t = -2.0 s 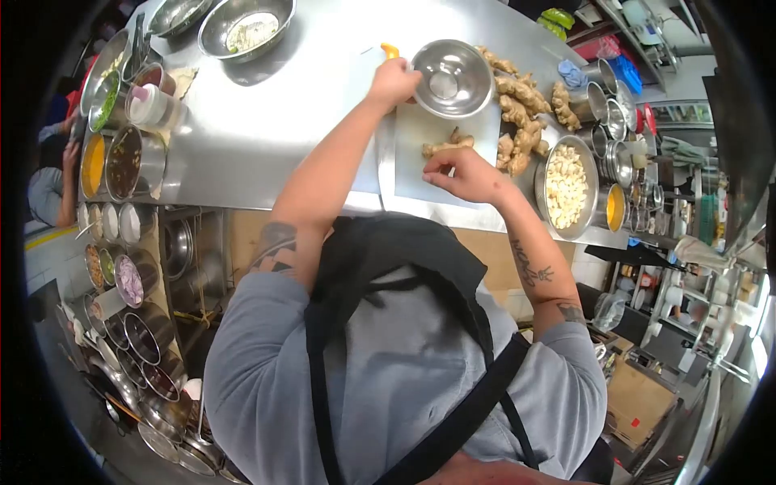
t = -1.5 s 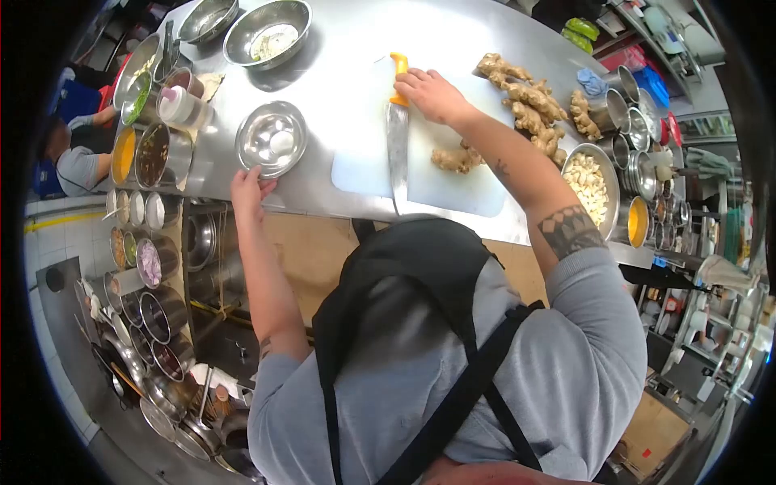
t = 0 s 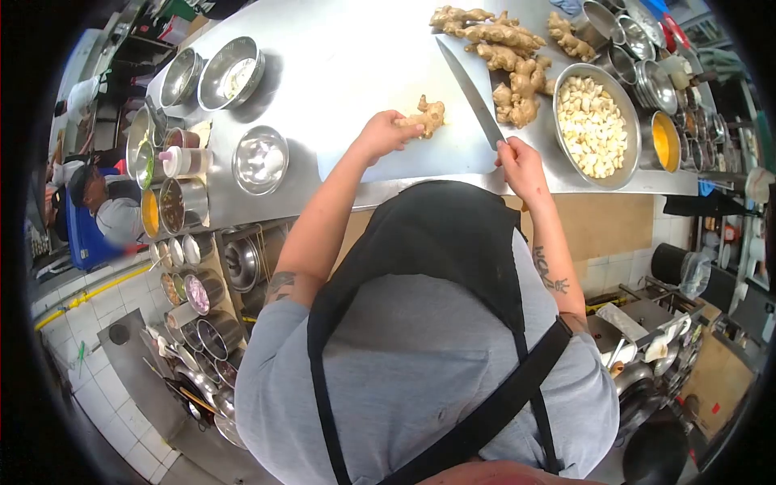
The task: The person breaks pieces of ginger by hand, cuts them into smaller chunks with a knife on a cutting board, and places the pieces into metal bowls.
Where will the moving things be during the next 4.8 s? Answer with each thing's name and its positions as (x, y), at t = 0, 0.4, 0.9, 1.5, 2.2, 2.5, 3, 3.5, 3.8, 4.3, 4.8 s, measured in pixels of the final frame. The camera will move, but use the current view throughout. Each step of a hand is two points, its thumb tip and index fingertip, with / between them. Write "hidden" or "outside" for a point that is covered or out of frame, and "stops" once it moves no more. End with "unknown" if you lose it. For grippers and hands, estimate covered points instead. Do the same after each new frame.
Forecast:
orange-handled knife: (481, 115) (467, 123) (483, 134) (492, 149) (473, 151) (473, 148) (472, 140) (473, 131) (468, 125) stops
small ginger root: (426, 119) (348, 66) (341, 18) (332, 17) stops
branched ginger root: (460, 18) (460, 18) (460, 18) (449, 19) (405, 108) (405, 108) (414, 108) (405, 103) stops
left hand: (424, 129)/(411, 126) (332, 74)/(335, 78) (316, 35)/(306, 43) (445, 16)/(435, 21) (397, 121)/(390, 112) (390, 122)/(377, 113) (401, 124)/(386, 133) (481, 94)/(474, 92) (475, 79)/(469, 87) stops
right hand: (499, 145)/(501, 156) (484, 153)/(486, 141) (497, 170)/(500, 156) (504, 176)/(506, 169) (505, 182)/(492, 147) (506, 181)/(488, 145) (511, 176)/(484, 138) (519, 160)/(485, 129) (519, 156)/(485, 126) (520, 148)/(482, 120) (519, 148)/(480, 121)

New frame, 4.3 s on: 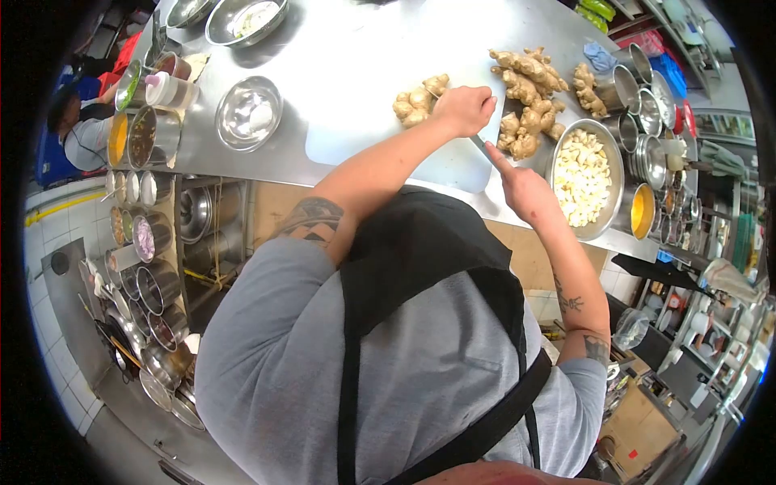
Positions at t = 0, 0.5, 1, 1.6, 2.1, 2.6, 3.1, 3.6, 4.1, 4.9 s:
orange-handled knife: (478, 142) (478, 143) (476, 130) (475, 126) (477, 160) (475, 151) (454, 138) (438, 120) (483, 109) (486, 140)
branched ginger root: (417, 103) (417, 103) (417, 103) (417, 103) (435, 114) (404, 106) (411, 105) (411, 105) (396, 91) (404, 101)
left hand: (493, 100)/(481, 107) (493, 101)/(481, 108) (487, 83)/(476, 95) (482, 77)/(473, 89) (436, 155)/(442, 115) (395, 88)/(388, 89) (408, 95)/(388, 90) (409, 94)/(389, 87) (450, 113)/(448, 85) (457, 158)/(463, 144)
right hand: (514, 182)/(488, 144) (515, 181)/(486, 144) (520, 167)/(486, 127) (517, 158)/(487, 124) (497, 198)/(493, 162) (489, 200)/(491, 158) (478, 181)/(463, 137) (463, 167)/(448, 122) (488, 148)/(497, 112) (486, 164)/(495, 141)

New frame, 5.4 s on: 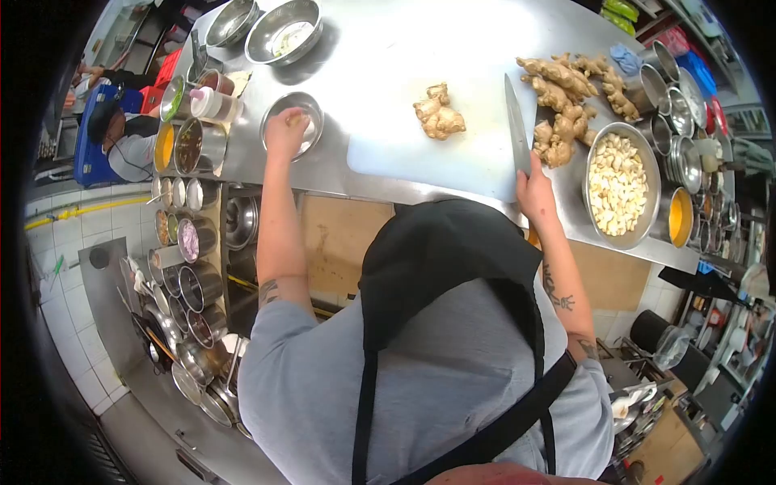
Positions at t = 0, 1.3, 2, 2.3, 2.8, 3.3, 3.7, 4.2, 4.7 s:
orange-handled knife: (520, 145) (477, 162) (482, 167) (483, 176) (479, 172) (478, 177) (483, 179) (477, 172) (490, 173)
left hand: (309, 122)/(303, 112) (424, 116)/(416, 102) (411, 133)/(406, 131) (423, 144)/(414, 141) (433, 137)/(423, 129) (503, 150)/(492, 153) (503, 157)/(490, 160) (497, 143)/(490, 149) (501, 146)/(493, 149)
right hand: (521, 172)/(530, 152) (499, 193)/(486, 149) (507, 198)/(494, 157) (518, 217)/(498, 175) (522, 222)/(493, 178) (514, 222)/(484, 177) (514, 221)/(486, 178) (514, 212)/(482, 169) (521, 202)/(490, 161)

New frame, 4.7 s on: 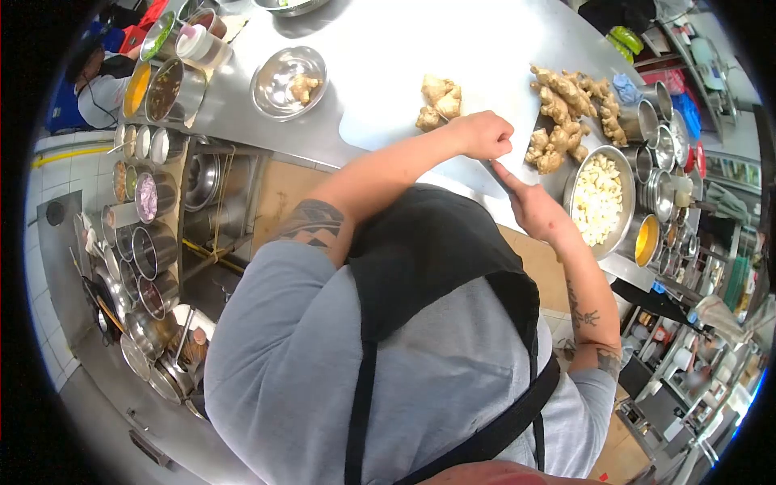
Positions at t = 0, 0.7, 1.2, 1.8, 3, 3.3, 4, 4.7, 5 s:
orange-handled knife: (492, 170) (479, 170) (485, 169) (499, 161) (502, 176) (494, 175) (494, 168) (501, 182) (521, 168)
branched ginger root: (440, 101) (451, 97) (448, 95) (450, 97) (458, 106) (460, 106) (453, 104) (471, 110) (462, 104)
cut ginger chunk: hidden hidden (429, 109) (413, 108) (286, 100) stops
left hand: (505, 145)/(495, 146) (464, 118)/(453, 97) (436, 114)/(421, 105) (415, 118)/(410, 106) (455, 117)/(437, 97) (454, 118)/(433, 100) (531, 136)/(527, 126) (469, 125)/(472, 104) (420, 122)/(411, 93)
right hand: (517, 203)/(496, 158) (499, 205)/(498, 175) (503, 201)/(501, 195) (506, 195)/(508, 191) (511, 218)/(516, 180) (509, 217)/(508, 177) (519, 213)/(507, 166) (518, 215)/(515, 178) (526, 198)/(530, 173)

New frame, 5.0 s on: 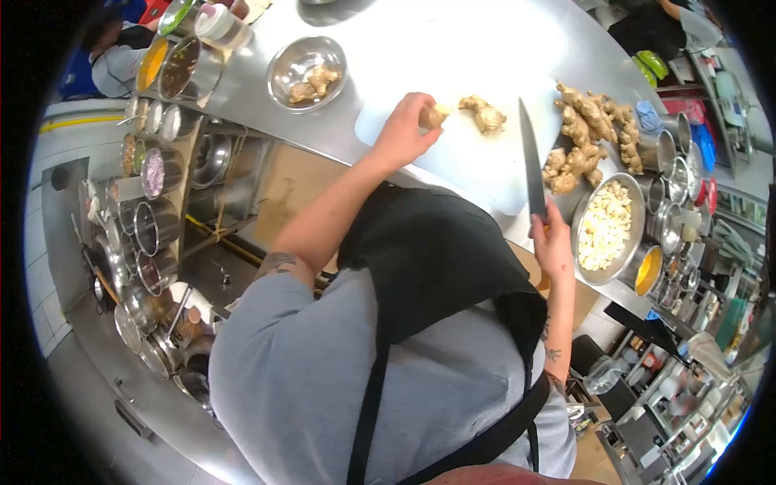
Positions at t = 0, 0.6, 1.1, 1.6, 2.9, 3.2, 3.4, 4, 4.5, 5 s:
orange-handled knife: (535, 188) (528, 171) (522, 167) (520, 167) (515, 169) (508, 165) (504, 168) (504, 182) (506, 177) (510, 186)
branched ginger root: (483, 114) (483, 114) (487, 118) (471, 141) (325, 54) (316, 58) (313, 69) stops
large knobby ginger root: (577, 162) (577, 162) (577, 162) (577, 162) (577, 162) (577, 162) (577, 162) (574, 174) (571, 175) (482, 86)
cut ginger chunk: (434, 115) (322, 62) (309, 64) (309, 64) hidden hidden hidden hidden hidden hidden
left hand: (439, 130)/(433, 99) (343, 65)/(327, 42) (491, 138)/(487, 103) (464, 155)/(466, 138) (346, 69)/(336, 47) (340, 64)/(327, 41) (448, 55)/(451, 30) (587, 172)/(572, 166) (585, 179)/(577, 174) (485, 86)/(480, 76)
right hand: (536, 219)/(543, 193) (522, 205)/(532, 185) (513, 204)/(529, 184) (512, 204)/(529, 183) (512, 207)/(525, 186) (505, 203)/(512, 182) (503, 207)/(511, 184) (500, 209)/(507, 186) (503, 209)/(509, 189) (520, 215)/(520, 199)

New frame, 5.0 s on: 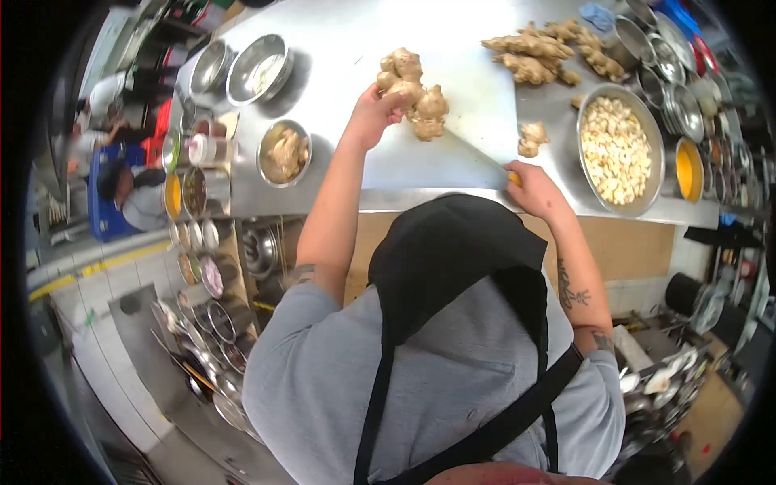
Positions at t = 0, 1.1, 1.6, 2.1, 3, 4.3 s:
orange-handled knife: (489, 162) (452, 173) (437, 170) (458, 177) (495, 136) (504, 157)
large knobby ginger root: (411, 92) (409, 111) (410, 109) (410, 101) stops
tiny ginger offcut: hidden hidden (387, 145) (374, 145) (370, 67) (354, 71)
left hand: (405, 93)/(403, 86) (393, 140)/(381, 153) (395, 143)/(382, 151) (375, 147)/(372, 155) (371, 62)/(369, 64) (537, 153)/(550, 129)
right hand: (510, 184)/(507, 169) (494, 202)/(466, 170) (487, 206)/(453, 169) (501, 205)/(474, 176) (502, 179)/(505, 147) (510, 198)/(512, 180)

